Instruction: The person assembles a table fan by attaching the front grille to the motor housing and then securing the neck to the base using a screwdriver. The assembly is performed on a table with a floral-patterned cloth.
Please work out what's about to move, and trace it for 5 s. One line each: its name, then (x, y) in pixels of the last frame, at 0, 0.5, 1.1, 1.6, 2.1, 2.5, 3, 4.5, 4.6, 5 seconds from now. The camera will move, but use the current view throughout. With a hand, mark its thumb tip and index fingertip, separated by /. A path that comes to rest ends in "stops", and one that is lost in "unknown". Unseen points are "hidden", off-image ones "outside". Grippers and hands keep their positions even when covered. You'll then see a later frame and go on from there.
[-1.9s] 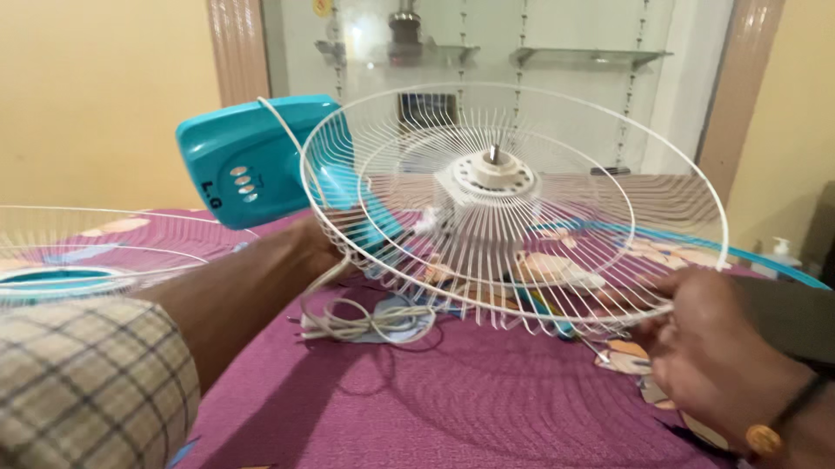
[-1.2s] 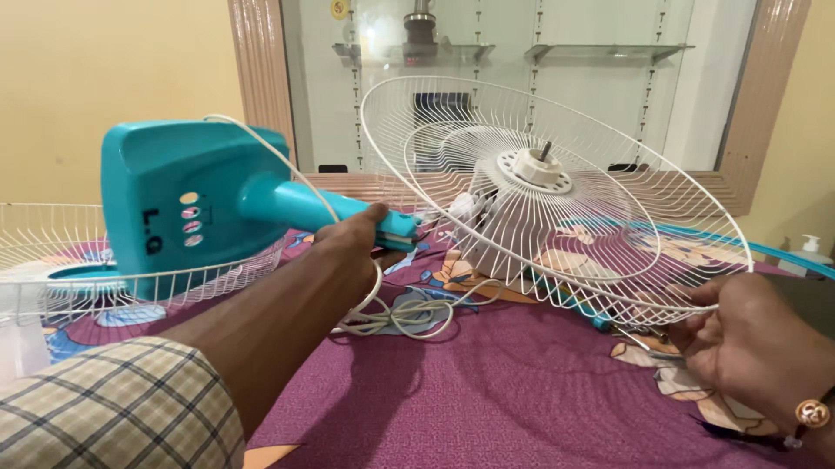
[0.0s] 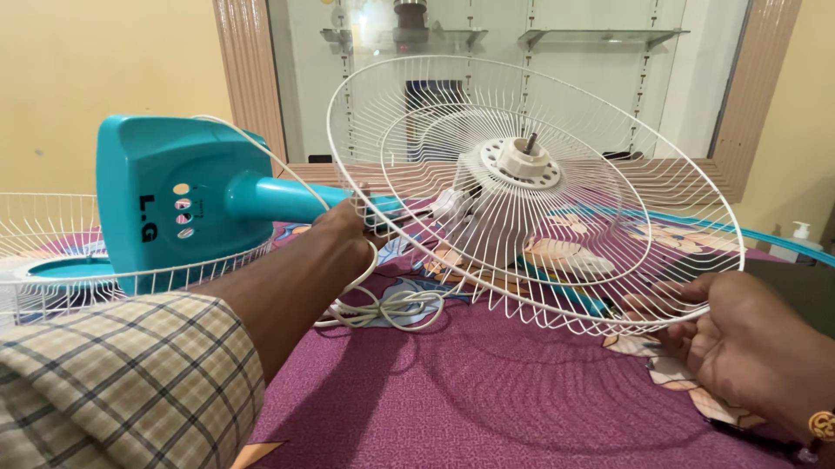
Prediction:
teal fan base with neck: (209, 198) (216, 195) (218, 203) (215, 191) (210, 164) (219, 184) (207, 190) (207, 194) (209, 195) (206, 181)
white motor housing with wire grille: (506, 201) (502, 200) (514, 195) (497, 195) (499, 196) (507, 200) (487, 200) (480, 204) stops
left hand: (369, 195)/(383, 216) (369, 192)/(386, 215) (389, 186)/(408, 212) (391, 183)/(411, 210) (375, 187)/(397, 217) (373, 186)/(397, 219) (367, 202)/(393, 239) (396, 255)/(372, 232) (388, 266)/(374, 230) (377, 264)/(376, 229)
right hand: (688, 295)/(673, 299) (677, 293)/(648, 303) (699, 287)/(674, 293) (690, 177)/(647, 189) (694, 176)/(651, 204) (688, 228)/(660, 242) (670, 162)/(633, 193) (613, 203)/(590, 206) (575, 213)/(565, 218) (485, 235)/(490, 212)

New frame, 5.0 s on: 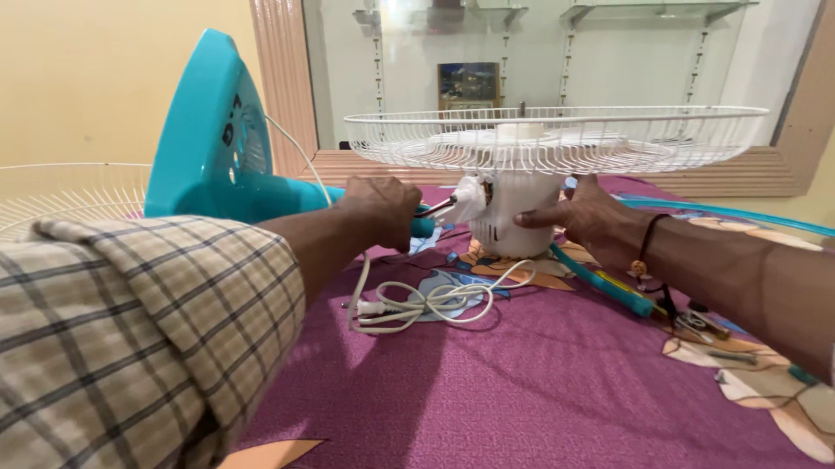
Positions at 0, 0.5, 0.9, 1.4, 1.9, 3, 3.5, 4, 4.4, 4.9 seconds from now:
white motor housing with wire grille: (517, 195) (525, 196) (527, 198) (538, 197) (562, 178) (548, 189) (545, 186) (543, 188) (544, 182) (551, 181)
left hand: (406, 253)/(405, 217) (420, 243)/(411, 216) (425, 243)/(417, 218) (428, 235)/(425, 207) (431, 235)/(432, 193) (428, 230)/(424, 211) (432, 241)/(427, 208) (432, 240)/(424, 209) (429, 238)/(426, 225) (439, 233)/(433, 211)
right hand: (523, 225)/(526, 201) (520, 227)/(529, 207) (523, 225)/(532, 200) (525, 225)/(522, 209) (546, 208)/(558, 210) (527, 196)/(542, 218) (511, 206)/(573, 169) (494, 208)/(578, 114) (493, 232)/(513, 142) (500, 224)/(505, 151)

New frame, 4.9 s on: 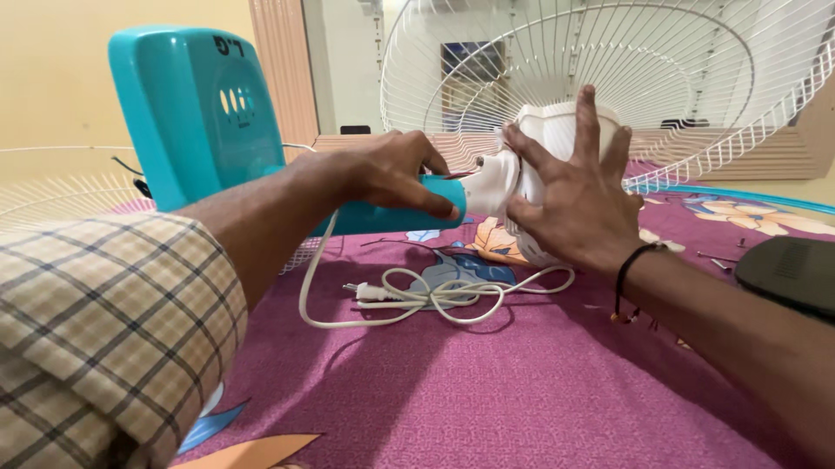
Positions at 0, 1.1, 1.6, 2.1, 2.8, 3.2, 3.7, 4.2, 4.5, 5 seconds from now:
teal fan base with neck: (224, 133) (241, 156) (237, 152) (230, 146) (237, 152) (238, 159) (257, 178) (263, 175) (260, 177) (237, 179)
white motor housing with wire grille: (564, 163) (564, 162) (564, 171) (564, 172) (568, 168) (570, 165) (567, 161) (574, 154) (570, 158) (548, 172)
left hand: (444, 219)/(437, 196) (425, 232)/(415, 179) (447, 243)/(440, 203) (450, 234)/(438, 207) (452, 235)/(448, 190) (448, 226)/(449, 179) (16, 8)/outside (245, 168)/(242, 188) (256, 164)/(255, 179) (248, 161)/(249, 176)
right hand: (508, 210)/(513, 131) (497, 212)/(476, 153) (483, 210)/(485, 162) (477, 195)/(486, 161) (480, 197)/(483, 165) (477, 216)/(466, 186) (469, 203)/(463, 177) (458, 234)/(454, 179) (445, 225)/(451, 182) (323, 202)/(343, 148)

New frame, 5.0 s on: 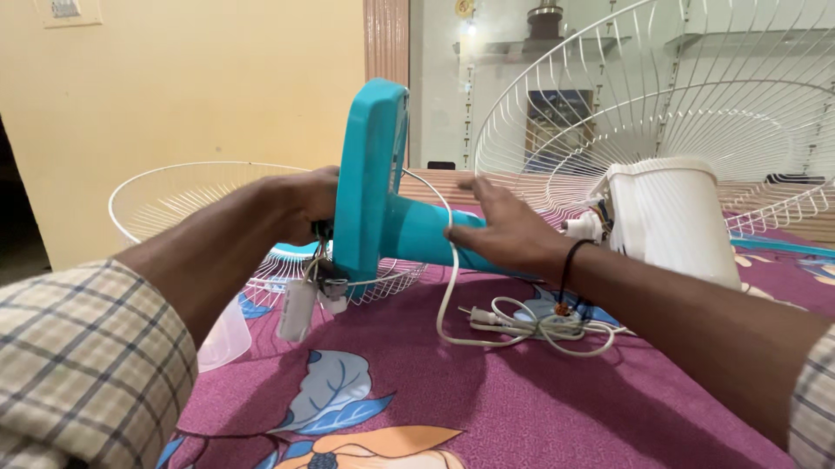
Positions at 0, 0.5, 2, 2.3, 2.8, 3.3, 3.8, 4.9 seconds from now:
teal fan base with neck: (389, 208) (400, 205) (474, 235) (394, 193) (386, 191) (393, 187) (382, 187) (385, 190)
white motor housing with wire grille: (665, 219) (665, 219) (662, 217) (666, 218) (674, 218) (686, 196) (679, 189) (682, 211)
left hand: (387, 193)/(382, 204) (376, 193)/(369, 212) (510, 140)/(498, 140) (537, 290)/(541, 232) (541, 275)/(541, 226) (552, 260)/(565, 210) (564, 259)/(549, 209) (570, 272)/(561, 223)
right hand: (446, 232)/(462, 185) (492, 253)/(499, 240) (618, 253)/(722, 191) (641, 258)/(732, 197) (663, 257)/(720, 190) (682, 216)/(698, 174) (679, 204)/(696, 168) (679, 239)/(718, 188)

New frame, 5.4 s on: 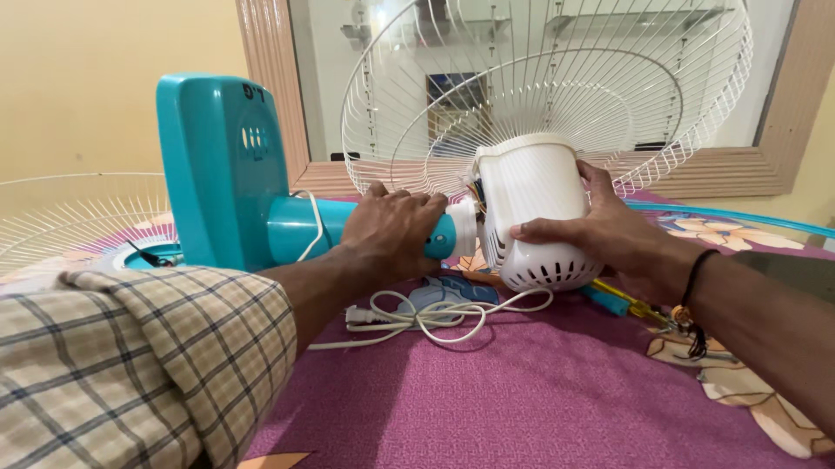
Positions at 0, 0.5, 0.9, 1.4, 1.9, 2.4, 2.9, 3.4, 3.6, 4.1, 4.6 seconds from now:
teal fan base with neck: (248, 193) (253, 194) (254, 195) (278, 205) stops
metal bolt: hidden hidden hidden hidden hidden hidden hidden hidden hidden (794, 271) (661, 252)
left hand: (436, 273)/(434, 216) (445, 271)/(437, 216) (445, 269)/(436, 191) (541, 219)/(521, 206) (687, 307)/(688, 270) (690, 305)/(685, 283) (709, 322)/(702, 310) (705, 325)/(697, 311) (702, 323)/(683, 311) (722, 265)/(677, 263) (473, 258)/(458, 257)
right hand: (517, 232)/(571, 169) (517, 231)/(564, 179) (544, 216)/(579, 201) (674, 232)/(661, 231) (744, 290)/(732, 284) (728, 323)/(735, 313) (761, 317)/(760, 296) (770, 328)/(768, 322) (764, 323)/(767, 314) (761, 274)/(765, 272) (672, 267)/(676, 256)

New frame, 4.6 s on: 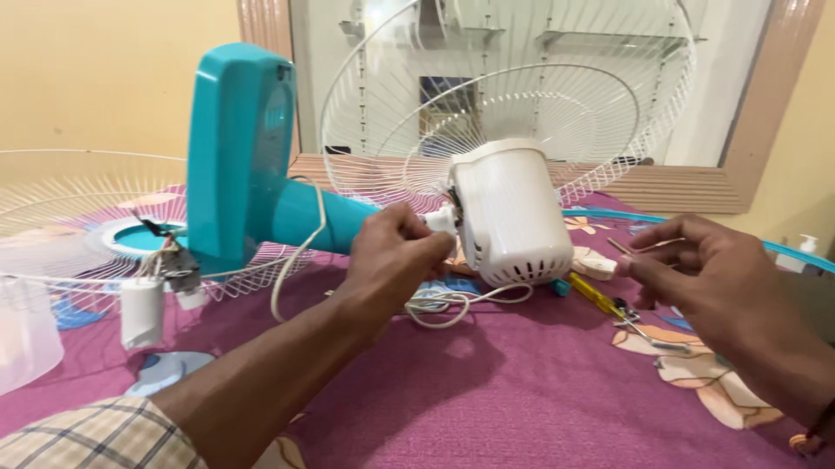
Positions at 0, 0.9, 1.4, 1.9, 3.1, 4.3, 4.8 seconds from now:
teal fan base with neck: (264, 180) (264, 180) (257, 183) (242, 191) stops
metal bolt: (620, 248) (439, 225) (450, 253) hidden (457, 229) hidden hidden
left hand: (447, 243)/(432, 241) (375, 202)/(376, 202) (396, 210)/(398, 209) (385, 227)/(387, 226) (426, 215)/(430, 214) (432, 229)/(436, 226) (429, 230)/(434, 228)
right hand: (628, 261)/(634, 253) (441, 234)/(446, 229) (443, 256)/(453, 260) (438, 239)/(452, 237) (451, 236)/(453, 219) (456, 209)/(434, 184) (441, 209)/(434, 193)

